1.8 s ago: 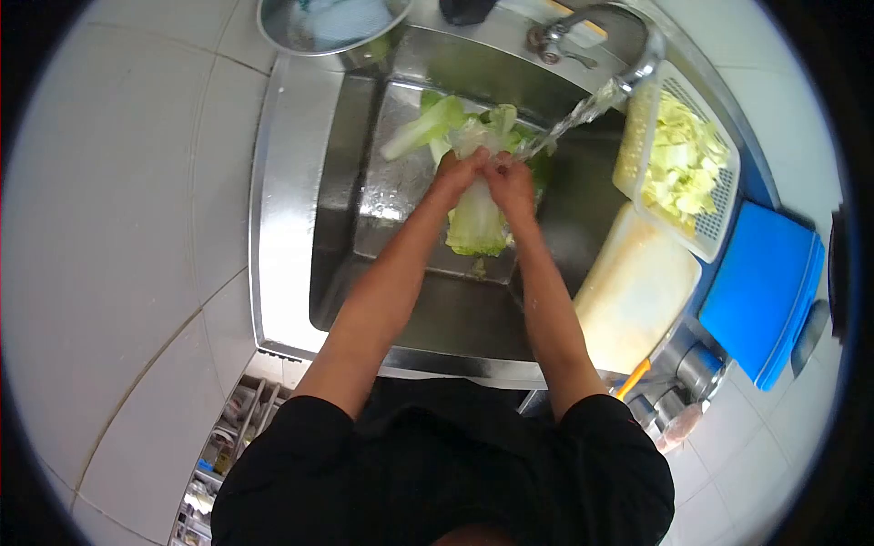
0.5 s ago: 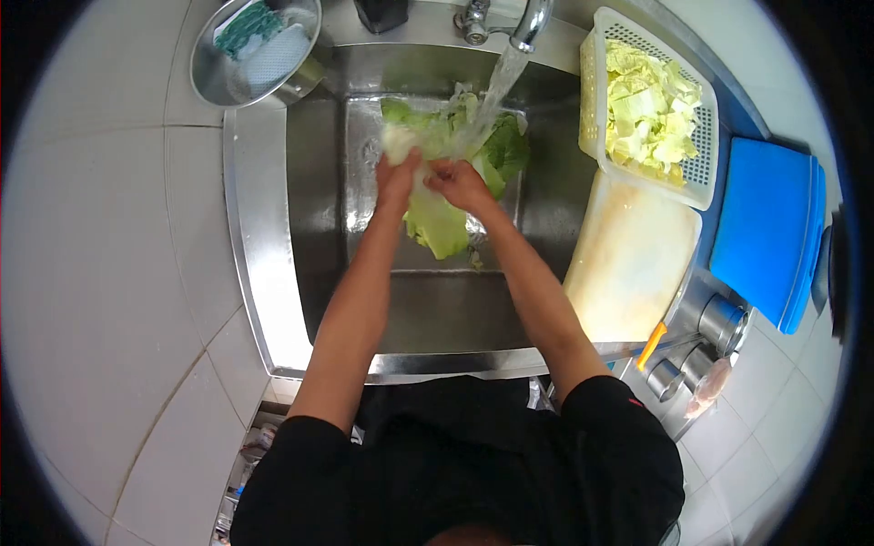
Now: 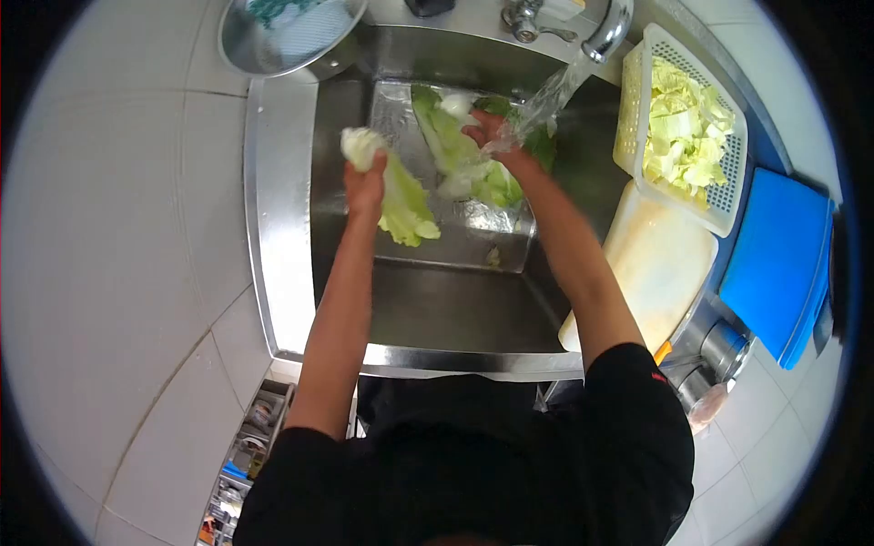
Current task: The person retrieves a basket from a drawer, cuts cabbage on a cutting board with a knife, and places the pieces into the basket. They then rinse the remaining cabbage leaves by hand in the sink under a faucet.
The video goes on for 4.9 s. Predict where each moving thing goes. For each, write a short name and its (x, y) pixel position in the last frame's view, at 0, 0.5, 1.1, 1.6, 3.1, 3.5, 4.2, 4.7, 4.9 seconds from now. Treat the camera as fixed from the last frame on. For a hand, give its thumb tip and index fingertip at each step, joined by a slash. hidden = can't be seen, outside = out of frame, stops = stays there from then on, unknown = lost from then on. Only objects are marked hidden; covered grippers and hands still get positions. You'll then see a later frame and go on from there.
bunch of napa cabbage leaves: (395, 188) (482, 179) (474, 176) (477, 177) (384, 190) (466, 160) (521, 150) (526, 149) (527, 153)
left hand: (384, 147)/(370, 141) (461, 111)/(472, 123) (456, 112)/(472, 123) (461, 113)/(479, 124) (385, 154)/(365, 141) (470, 96)/(460, 98) (505, 82)/(517, 84) (523, 83)/(520, 79) (531, 91)/(523, 77)
right hand: (468, 125)/(470, 113) (492, 149)/(503, 134) (488, 161)/(500, 136) (488, 168)/(505, 139) (456, 136)/(473, 123) (466, 109)/(491, 102) (588, 212)/(578, 212) (529, 214)/(527, 216) (525, 236)/(527, 230)

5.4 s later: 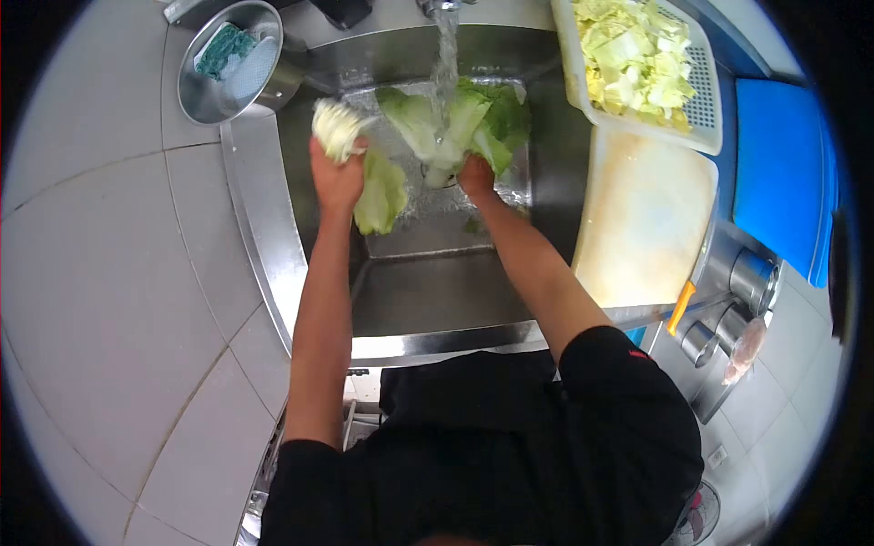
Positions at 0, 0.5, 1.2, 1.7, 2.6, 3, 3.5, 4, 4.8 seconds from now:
bunch of napa cabbage leaves: (366, 167) (353, 228) (440, 168) (361, 214) (470, 149) (463, 131) (455, 124) (359, 230) (451, 160)
left hand: (369, 136)/(344, 119) (346, 198)/(326, 188) (420, 108)/(428, 102) (347, 179)/(327, 167) (391, 95)/(434, 99) (445, 79)/(448, 76) (453, 111)/(431, 63) (349, 214)/(323, 196) (419, 87)/(441, 95)
right hand: (461, 168)/(461, 155) (449, 126)/(452, 119) (414, 100)/(428, 94) (446, 146)/(447, 142) (407, 128)/(405, 97) (528, 126)/(525, 116) (471, 154)/(471, 145) (420, 149)/(425, 138) (437, 108)/(446, 103)

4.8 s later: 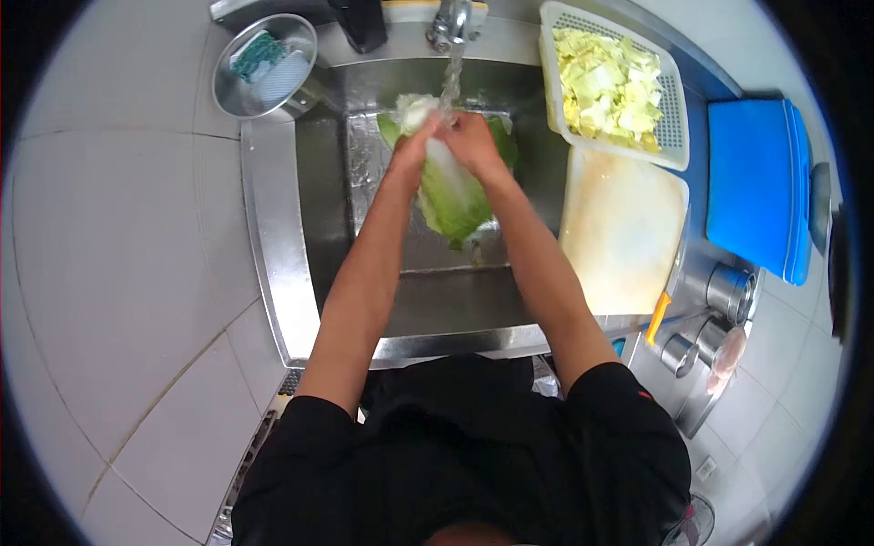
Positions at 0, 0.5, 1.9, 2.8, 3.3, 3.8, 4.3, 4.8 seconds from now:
bunch of napa cabbage leaves: (445, 175) (441, 140) (372, 193) (442, 167) (440, 139) (398, 140) (357, 226) (432, 169)
left hand: (423, 109)/(440, 119) (415, 79)/(415, 77) (372, 164)/(347, 146) (397, 105)/(441, 109) (411, 85)/(410, 88) (402, 120)/(362, 89) (353, 195)/(329, 183) (395, 114)/(410, 124)
right hand: (437, 128)/(444, 125) (469, 182)/(460, 168) (457, 183)/(457, 177) (425, 111)/(432, 114) (467, 167)/(461, 161) (454, 205)/(456, 194) (423, 166)/(421, 161) (417, 134)/(423, 138)

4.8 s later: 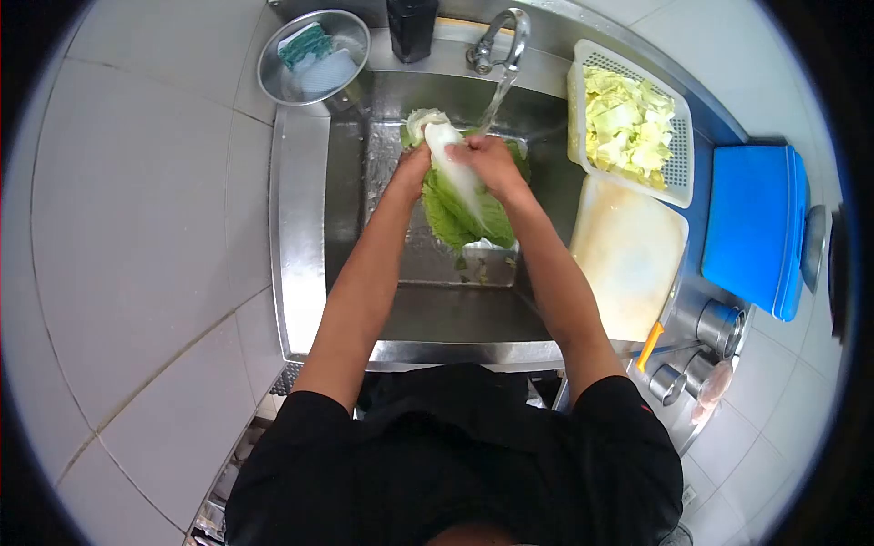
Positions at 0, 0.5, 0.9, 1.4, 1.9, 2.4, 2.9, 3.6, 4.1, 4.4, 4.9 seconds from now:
bunch of napa cabbage leaves: (456, 183) (479, 193) (476, 190) (449, 151) (440, 143) (462, 146) (414, 184) (411, 182) (470, 175) (464, 147) (436, 160)
left hand: (428, 126)/(438, 138) (463, 130)/(474, 143) (462, 135)/(474, 141) (408, 93)/(420, 93) (401, 92)/(404, 86) (453, 96)/(446, 88) (429, 170)/(407, 143) (402, 135)/(403, 138) (469, 118)/(465, 119) (453, 93)/(447, 88) (453, 126)/(431, 96)
right hand: (449, 147)/(453, 152) (475, 147)/(487, 145) (477, 148)/(487, 150) (479, 178)/(470, 168) (483, 200)/(484, 204) (501, 205)/(505, 199) (481, 194)/(484, 189) (439, 136)/(433, 137) (470, 148)/(475, 145) (495, 180)/(487, 177) (512, 139)/(519, 117)

